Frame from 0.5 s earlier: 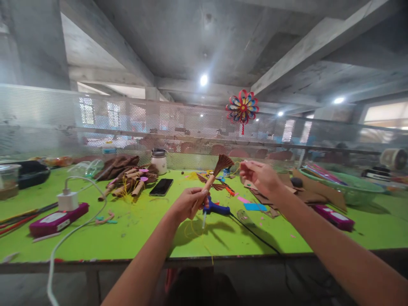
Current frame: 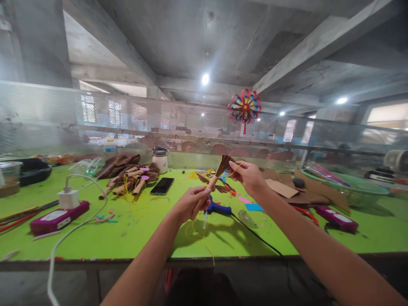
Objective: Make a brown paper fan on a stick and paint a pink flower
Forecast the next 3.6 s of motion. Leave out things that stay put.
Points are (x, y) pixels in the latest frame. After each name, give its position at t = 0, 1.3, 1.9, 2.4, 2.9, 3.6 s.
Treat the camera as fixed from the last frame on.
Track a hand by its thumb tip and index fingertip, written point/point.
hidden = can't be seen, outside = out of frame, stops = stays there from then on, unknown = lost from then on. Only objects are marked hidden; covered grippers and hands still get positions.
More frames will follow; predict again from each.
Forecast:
brown paper fan on a stick: (216, 176) (210, 181) (208, 174) (211, 183) (207, 181) (207, 181)
left hand: (212, 191)/(211, 197) (209, 184)/(209, 193) (209, 187)/(209, 191) (209, 193)/(208, 196) (208, 193)/(203, 202) (207, 194)/(206, 201)
right hand: (230, 163)/(232, 168) (212, 194)/(207, 193) (245, 182)/(243, 178) (225, 166)/(227, 172) (208, 178)/(209, 187) (203, 184)/(204, 191)

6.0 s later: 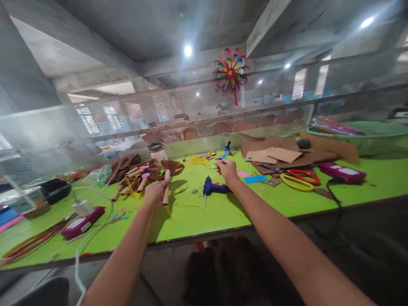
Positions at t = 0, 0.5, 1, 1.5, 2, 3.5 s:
left hand: (175, 177)/(172, 182) (175, 187)/(171, 193) unknown
right hand: (216, 160)/(216, 165) (207, 174)/(208, 179) (208, 166)/(206, 170) (246, 173)/(249, 174) (253, 175)/(253, 176) (252, 159)/(257, 155)

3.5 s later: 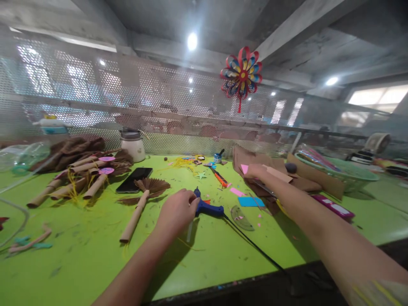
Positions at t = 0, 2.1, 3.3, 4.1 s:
pink paper sheet: (245, 169) hidden (204, 195) (212, 233)
right hand: (245, 175)/(250, 171) (225, 165)/(223, 168) (219, 188)/(214, 182) (217, 196)/(211, 194)

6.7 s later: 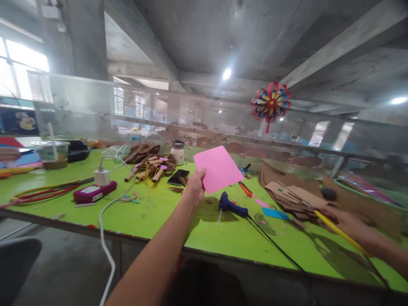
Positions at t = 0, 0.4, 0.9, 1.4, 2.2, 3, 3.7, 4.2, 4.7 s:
pink paper sheet: (218, 168) (211, 162) (211, 162) (211, 163) (213, 162) (215, 162) (214, 164) hidden hidden
red and yellow scissors: (296, 221) (266, 218) (236, 206) (229, 210) (231, 211) stops
left hand: (207, 169)/(207, 164) (199, 165)/(200, 161) (199, 164)/(200, 161) (196, 164)/(197, 163) (198, 164)/(199, 163) (200, 164)/(199, 165) (201, 164)/(201, 166) unknown

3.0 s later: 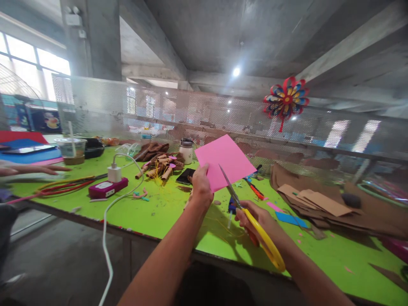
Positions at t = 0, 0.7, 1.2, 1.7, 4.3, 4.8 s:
pink paper sheet: (225, 162) (225, 164) hidden hidden (237, 171) (241, 173)
right hand: (233, 211)/(233, 211) (233, 212)/(236, 214) (233, 212)/(237, 216) (232, 215)/(238, 218) (231, 202)/(236, 209) (237, 198)/(240, 216)

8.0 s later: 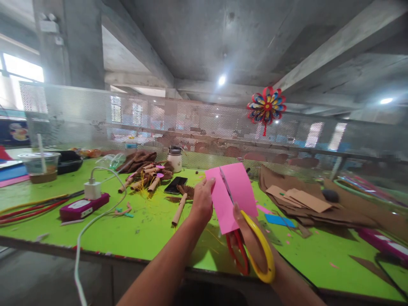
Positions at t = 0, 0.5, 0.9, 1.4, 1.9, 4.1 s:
pink paper sheet: (232, 195) (232, 194) (232, 194) (233, 196) (243, 191) (243, 191)
red and yellow scissors: (242, 226) (241, 225) (242, 225) (244, 223) (241, 220) (287, 187)
left hand: (219, 179)/(219, 182) (218, 179)/(218, 182) (217, 179)/(217, 184) (219, 181)/(220, 185) (216, 182)/(215, 187) (218, 192)/(215, 188)
right hand: (233, 208)/(232, 233) (233, 205)/(231, 232) (233, 205)/(231, 231) (236, 203)/(232, 228) (233, 199)/(231, 222) (286, 181)/(285, 179)

